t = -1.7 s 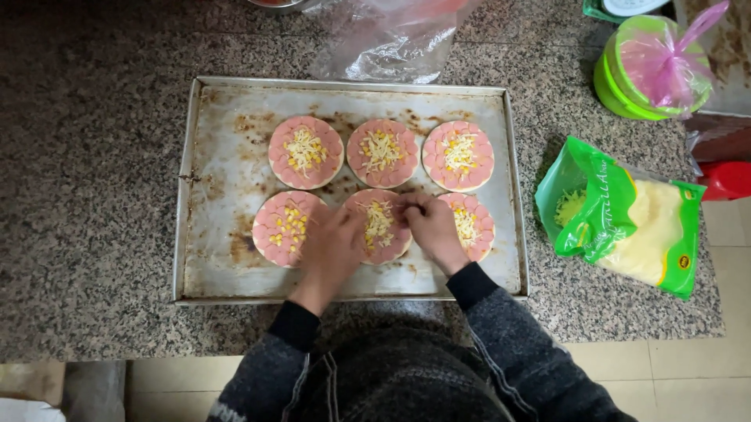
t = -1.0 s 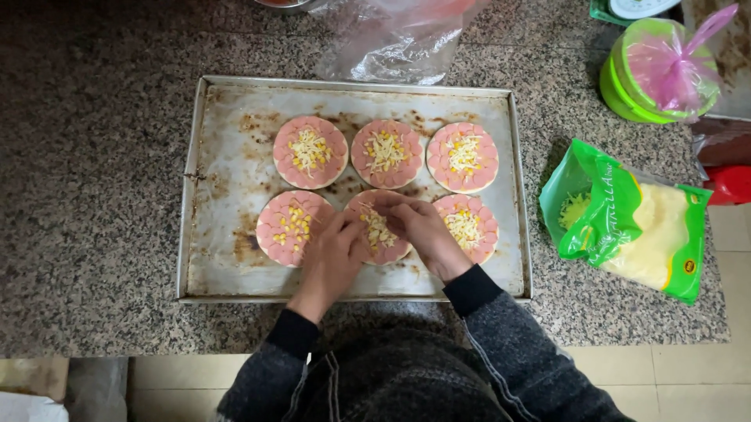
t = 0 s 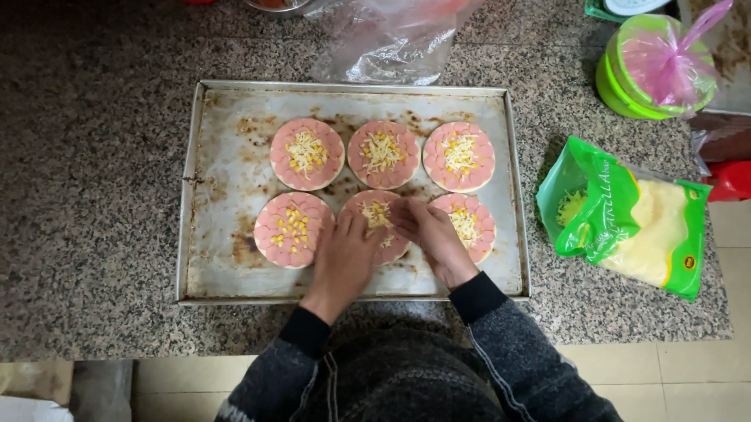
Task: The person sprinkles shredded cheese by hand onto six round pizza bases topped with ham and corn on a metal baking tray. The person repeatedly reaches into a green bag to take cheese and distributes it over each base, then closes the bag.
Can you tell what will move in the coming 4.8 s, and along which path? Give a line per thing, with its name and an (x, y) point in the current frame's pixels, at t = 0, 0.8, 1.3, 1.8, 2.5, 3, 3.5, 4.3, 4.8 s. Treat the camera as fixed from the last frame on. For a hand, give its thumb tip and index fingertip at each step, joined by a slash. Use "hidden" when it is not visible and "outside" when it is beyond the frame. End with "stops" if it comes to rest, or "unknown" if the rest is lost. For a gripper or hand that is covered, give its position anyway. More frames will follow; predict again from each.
left hand: (379, 249)/(384, 234) (368, 242)/(374, 218) (360, 252)/(367, 232) (372, 255)/(387, 220) (354, 243)/(351, 223) (578, 217)/(581, 204) (574, 201)/(569, 212) (600, 215)/(591, 200) (596, 208)/(595, 198)
right hand: (405, 197)/(392, 202) (410, 197)/(393, 202) (420, 201)/(397, 207) (431, 198)/(394, 205) (543, 204)/(573, 181) (620, 225)/(645, 179) (627, 229)/(654, 180) (608, 217)/(597, 194) (599, 215)/(593, 195)

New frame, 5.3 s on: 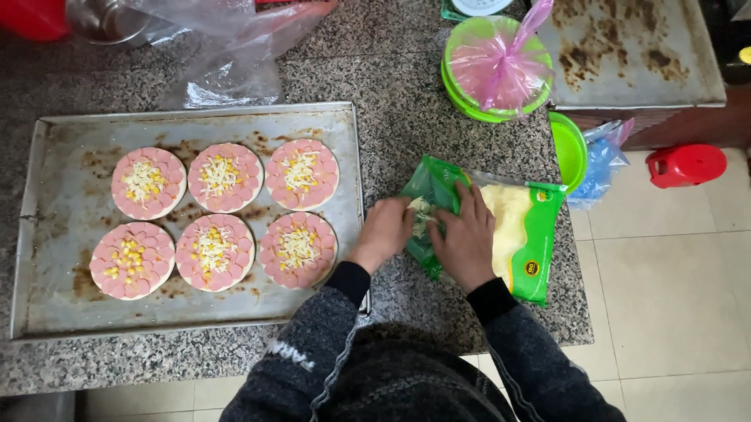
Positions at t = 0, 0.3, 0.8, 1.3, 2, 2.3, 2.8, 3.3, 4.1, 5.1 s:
pinch of shredded cheese: (417, 206) (416, 209) (409, 215) (363, 225) (99, 282) (100, 262) (102, 258) (119, 254) (121, 261) (110, 264)
left hand: (413, 209)/(411, 212) (414, 211)/(413, 205) (407, 210)/(408, 206) (361, 226)/(366, 219) (79, 284)/(93, 270) (71, 258)/(88, 256) (98, 256)/(105, 248) (116, 261)/(121, 243) (119, 264)/(123, 254) (96, 265)/(111, 251)
right hand: (429, 224)/(434, 220) (428, 219)/(430, 194) (427, 220)/(432, 218) (370, 215)/(367, 194) (108, 275)/(119, 275) (111, 253)/(130, 253) (96, 260)/(104, 255) (114, 253)/(127, 244) (120, 262)/(129, 259) (109, 265)/(120, 253)

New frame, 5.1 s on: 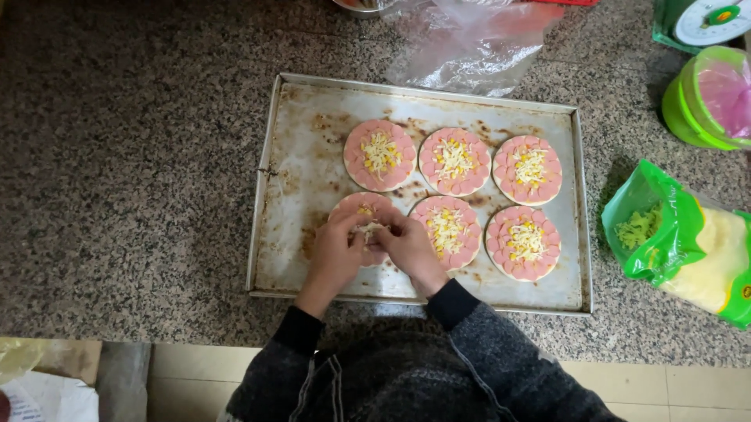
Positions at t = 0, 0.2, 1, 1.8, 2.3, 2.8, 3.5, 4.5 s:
left hand: (362, 230)/(370, 218) (362, 228)/(365, 224) (360, 226)/(368, 217) (370, 222)/(373, 217) (359, 231)/(359, 216) (354, 241)/(358, 230) (363, 227)/(355, 235) (359, 232)/(368, 225)
right hand: (368, 232)/(366, 221) (379, 230)/(377, 222) (382, 222)/(376, 213) (374, 218)/(370, 212) (382, 222)/(378, 212) (382, 219)/(377, 212) (383, 222)/(380, 224) (390, 227)/(383, 215)

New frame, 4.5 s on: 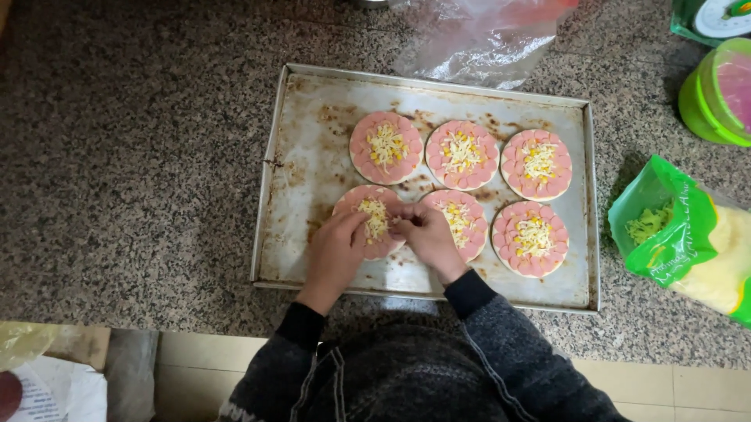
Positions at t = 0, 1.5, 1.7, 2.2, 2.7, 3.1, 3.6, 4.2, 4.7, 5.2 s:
left hand: (362, 225)/(372, 219) (376, 185)/(374, 184) (357, 216)/(357, 217) (359, 231)/(363, 220) (426, 263)/(425, 260) (459, 275)/(454, 274) (475, 251)/(475, 257) (389, 155)/(386, 161) (381, 148)/(380, 153) (422, 185)/(423, 185)
right hand: (394, 221)/(387, 209) (400, 214)/(395, 208) (400, 216)/(394, 208) (409, 232)/(403, 225) (424, 257)/(419, 248) (450, 270)/(444, 262) (477, 257)/(470, 251) (420, 163)/(417, 163) (401, 136)/(398, 141) (484, 191)/(471, 186)

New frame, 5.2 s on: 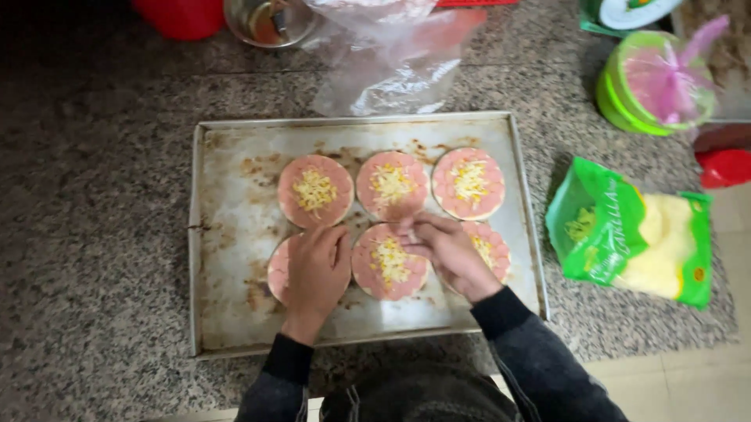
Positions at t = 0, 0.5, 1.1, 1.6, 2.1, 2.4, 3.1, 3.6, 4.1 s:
left hand: (345, 237)/(350, 234) (374, 274)/(376, 268) (345, 303)/(348, 296) (352, 300)/(357, 296) (356, 295)/(359, 292) (357, 296)/(360, 292) (376, 294)/(375, 289) (366, 299)/(374, 280) (393, 304)/(423, 263)
right hand: (413, 228)/(403, 223) (513, 272)/(505, 256) (411, 260)/(406, 250) (426, 269)/(407, 251) (423, 270)/(412, 249) (424, 262)/(417, 251) (435, 246)/(411, 249) (431, 246)/(403, 252) (449, 252)/(416, 258)

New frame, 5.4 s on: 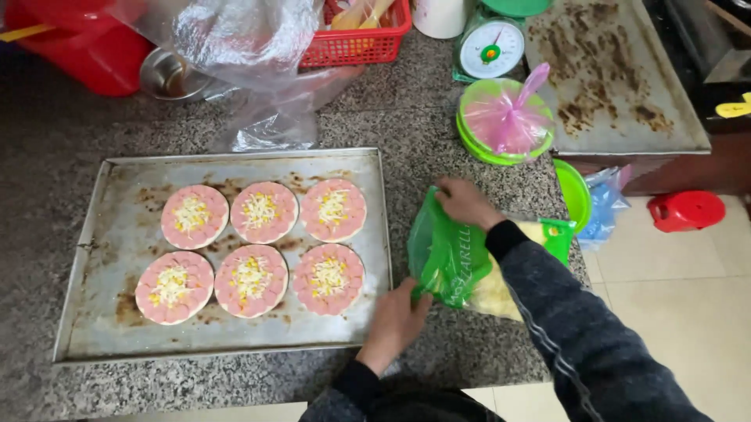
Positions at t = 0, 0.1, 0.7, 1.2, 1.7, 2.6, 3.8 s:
green bag of shredded mozzarella: (489, 256) (492, 256) (610, 267) (606, 270) (614, 271) (605, 274) (612, 277)
left hand: (428, 295)/(417, 285) (431, 299)/(424, 310) (537, 260)/(536, 258) (527, 209)/(522, 206) (695, 312)/(708, 265) (698, 285)/(682, 286) (677, 260)/(662, 264)
right hand: (437, 193)/(434, 187) (445, 197)/(448, 202) (709, 221)/(699, 231) (689, 281)/(689, 273) (721, 298)/(715, 290) (716, 293)/(714, 290) (720, 280)/(720, 294)

